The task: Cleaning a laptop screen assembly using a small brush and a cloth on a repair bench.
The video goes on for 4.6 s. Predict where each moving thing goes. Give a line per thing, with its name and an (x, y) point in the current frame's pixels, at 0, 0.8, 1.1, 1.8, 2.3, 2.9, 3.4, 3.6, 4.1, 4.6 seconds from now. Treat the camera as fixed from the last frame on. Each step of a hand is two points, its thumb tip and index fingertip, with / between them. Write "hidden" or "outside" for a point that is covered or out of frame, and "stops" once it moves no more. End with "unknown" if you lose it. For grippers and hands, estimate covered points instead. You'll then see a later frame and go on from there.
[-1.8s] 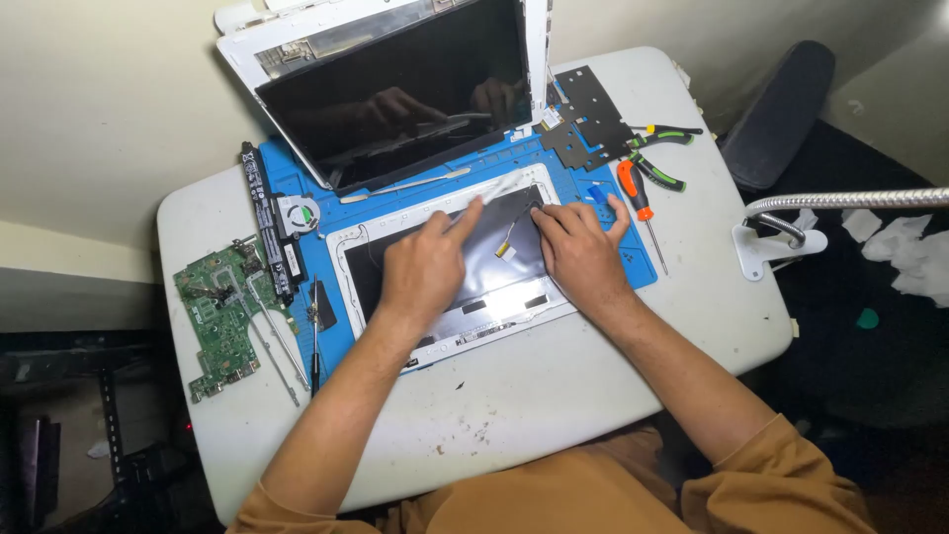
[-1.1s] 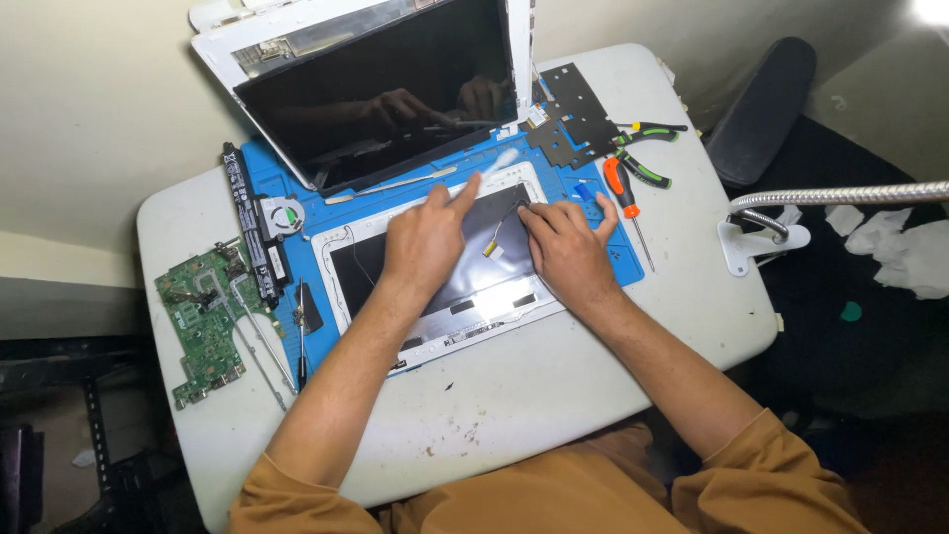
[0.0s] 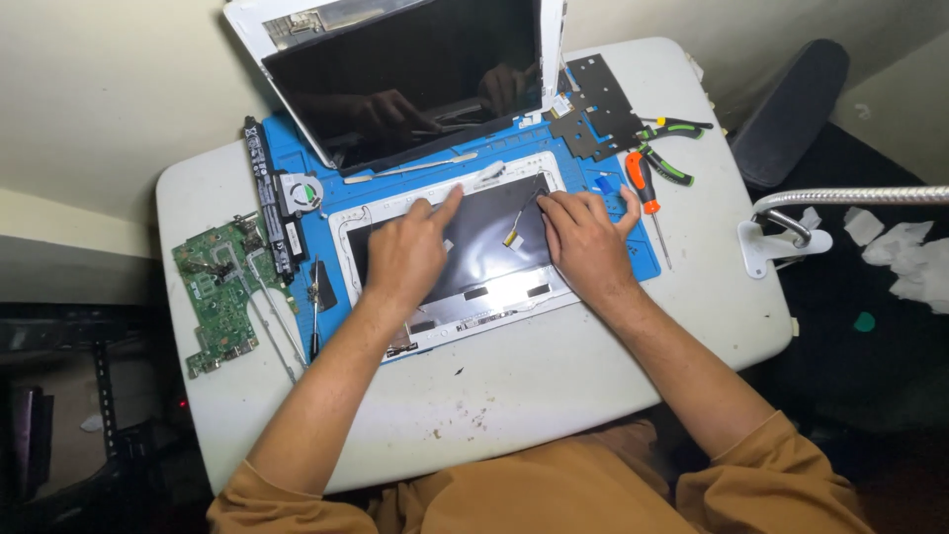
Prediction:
white and grey toothbrush: (449, 202) (436, 189) (465, 180) (494, 173) (510, 153) (528, 141) stops
black display cable with gold connector: (520, 214) (520, 214) (520, 214) (520, 214) (532, 185) (531, 169) stops
left hand: (431, 228)/(456, 197) (416, 225)/(442, 187) (444, 210)/(471, 173) (478, 199)/(493, 172) (512, 199)/(498, 169) (510, 169)/(505, 159) (508, 171)/(505, 159) (508, 170)/(507, 158) (507, 180)/(508, 170) (509, 171)/(511, 160)
right hand: (548, 213)/(540, 202) (547, 212)/(541, 202) (547, 213)/(540, 202) (547, 209)/(540, 198) (541, 176)/(537, 157) (555, 184)/(551, 175) (554, 193)/(542, 178) stops

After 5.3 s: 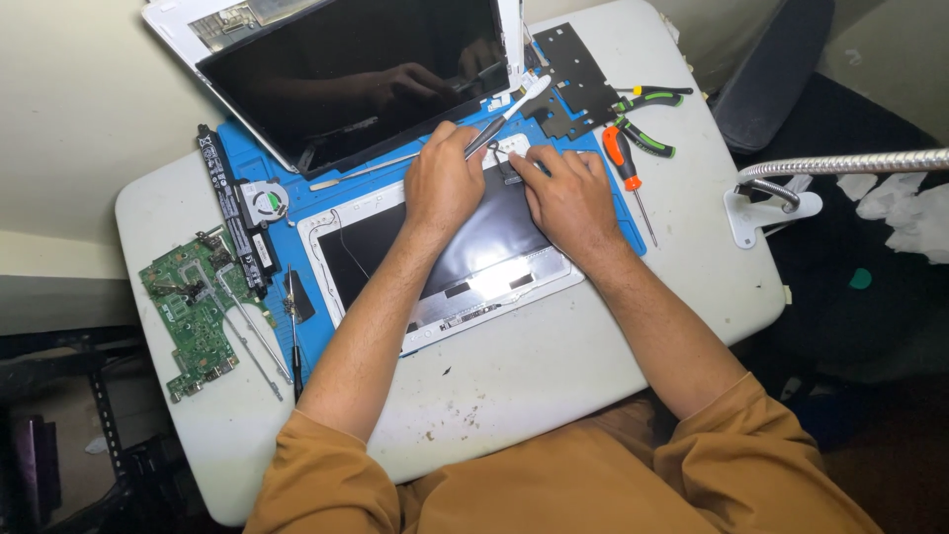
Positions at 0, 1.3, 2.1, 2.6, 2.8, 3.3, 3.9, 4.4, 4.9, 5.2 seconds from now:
white and grey toothbrush: (501, 120) (501, 111) (479, 110) (501, 118) (505, 125) (511, 113) (507, 95) (503, 106) (508, 100) (515, 116)
left hand: (480, 150)/(480, 141) (480, 153)/(478, 155) (476, 156)/(478, 155) (476, 155)/(477, 154) (474, 154)/(480, 151) (483, 151)/(491, 138) (481, 142)/(488, 121) (478, 149)/(485, 135) (479, 140)/(487, 129) (485, 152)/(495, 134)
right hand: (531, 179)/(516, 163) (530, 178)/(510, 159) (528, 176)/(510, 161) (529, 179)/(519, 168) (528, 175)/(522, 162) (526, 175)/(514, 161) (511, 188)/(512, 160) stops

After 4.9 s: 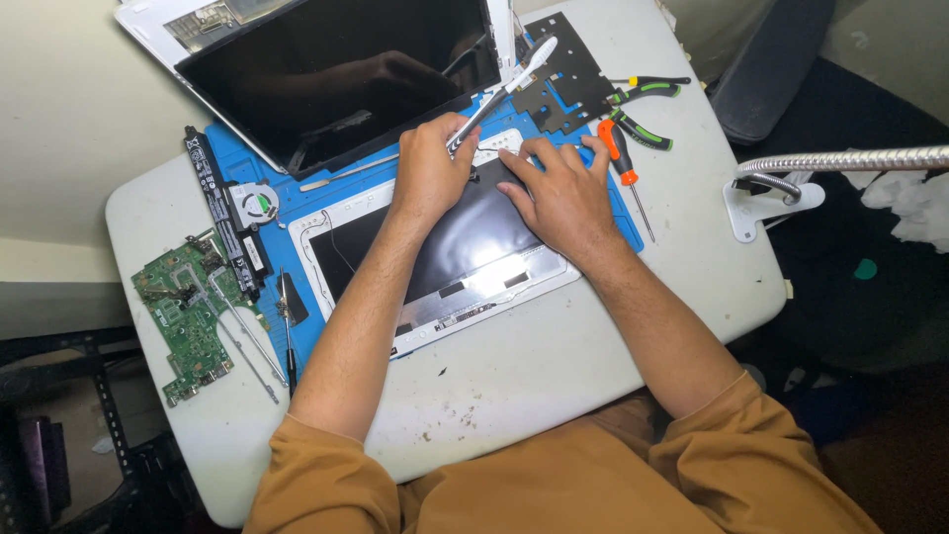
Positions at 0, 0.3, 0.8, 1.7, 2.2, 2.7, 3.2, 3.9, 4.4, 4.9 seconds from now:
white and grey toothbrush: (500, 95) (508, 111) (519, 116) (520, 109) (519, 111) (525, 117) (527, 114) (529, 113) (502, 116) (503, 101)
left hand: (471, 137)/(479, 125) (478, 148)/(487, 130) (474, 148)/(490, 125) (474, 146)/(485, 126) (474, 145)/(483, 132) (475, 145)/(487, 136) (484, 147)/(490, 139) (491, 141)/(491, 137) (462, 152)/(467, 143) (475, 141)/(478, 135)

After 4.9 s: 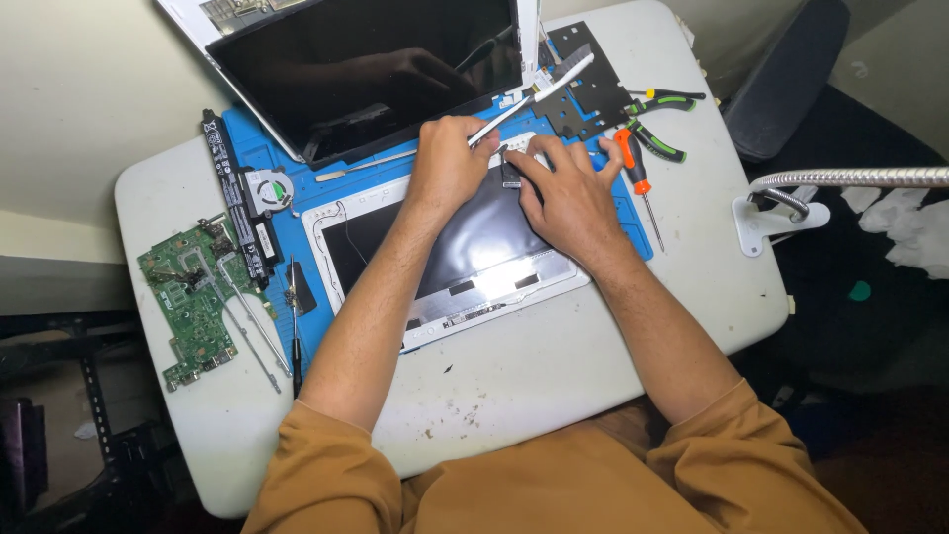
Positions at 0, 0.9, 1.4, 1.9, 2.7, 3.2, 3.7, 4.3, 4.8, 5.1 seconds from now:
white and grey toothbrush: (523, 104) (511, 97) (403, 183) (375, 222) (431, 191) (395, 214) (391, 224) (310, 282) (312, 307) (353, 288)
black display cable with gold connector: (501, 156) (501, 153) (480, 160) (479, 158) (482, 165) stops
left hand: (494, 142)/(496, 136) (481, 150)/(487, 144) (382, 203)/(386, 202) (361, 243)/(364, 239) (422, 231)/(436, 185) (389, 256)/(400, 208) (392, 274)/(391, 219) (311, 318)/(302, 278) (315, 334)/(306, 298) (348, 318)/(349, 283)
right hand: (526, 181)/(512, 160) (519, 182)/(517, 163) (525, 180)/(523, 154) (453, 208)/(460, 170) (471, 224)/(465, 197) (474, 223)/(467, 197) (476, 219)/(465, 199) (400, 243)/(393, 220) (379, 211)/(385, 210) (470, 142)/(479, 141)

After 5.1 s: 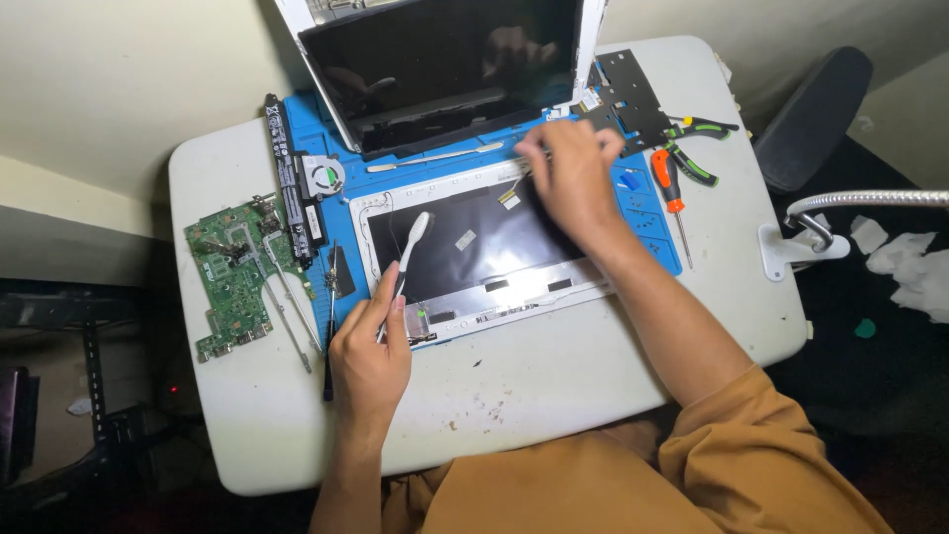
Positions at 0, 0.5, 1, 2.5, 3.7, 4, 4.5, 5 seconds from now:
white and grey toothbrush: (399, 273) (523, 189) (554, 200) (557, 239) (550, 251) (563, 269) (552, 300) (525, 306)
left hand: (392, 301)/(396, 267) (512, 216)/(536, 181) (532, 236)/(557, 197) (528, 263)/(560, 235) (516, 273)/(555, 250) (529, 286)/(569, 269) (503, 319)/(566, 290) (492, 333)/(533, 303)
right hand: (519, 148)/(528, 148) (577, 197)/(582, 169) (590, 242)/(599, 205) (629, 226)/(615, 195) (597, 203)/(592, 199) (596, 202)/(592, 199) (590, 200)/(583, 197) (591, 201)/(592, 200)

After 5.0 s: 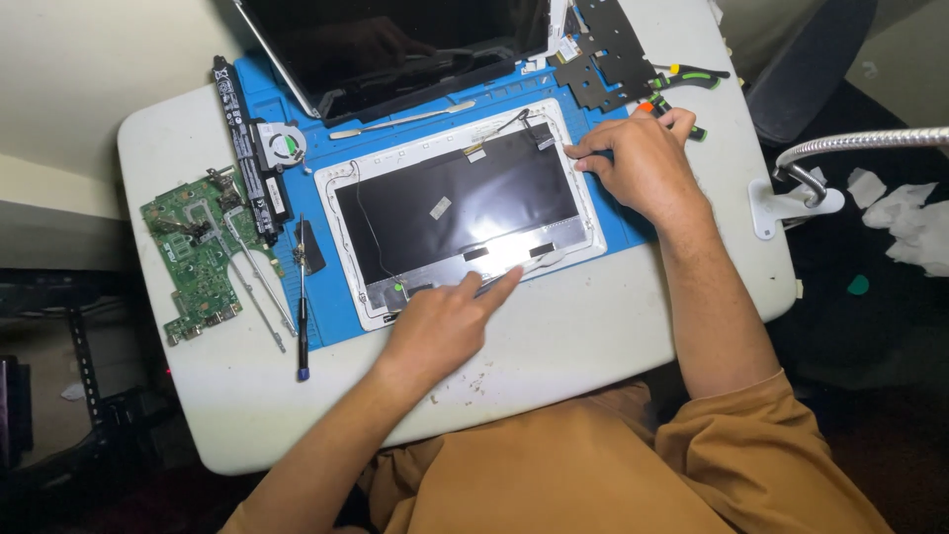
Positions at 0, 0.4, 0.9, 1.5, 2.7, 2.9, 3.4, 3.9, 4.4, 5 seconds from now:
white and grey toothbrush: (507, 276) (461, 309) (459, 317) (394, 346) (349, 363) (330, 315) (332, 305) (330, 234) (337, 224) (331, 205)
left hand: (474, 305)/(516, 273) (430, 345)/(466, 309) (438, 354)/(468, 312) (374, 388)/(400, 344) (332, 419)/(350, 358) (327, 359)/(332, 305) (339, 355)/(334, 297) (345, 289)/(329, 227) (348, 279)/(337, 221) (344, 257)/(331, 201)
right hand: (576, 162)/(576, 160) (580, 165)/(578, 160) (475, 230)/(454, 205) (475, 233)/(461, 205) (425, 257)/(408, 210) stops

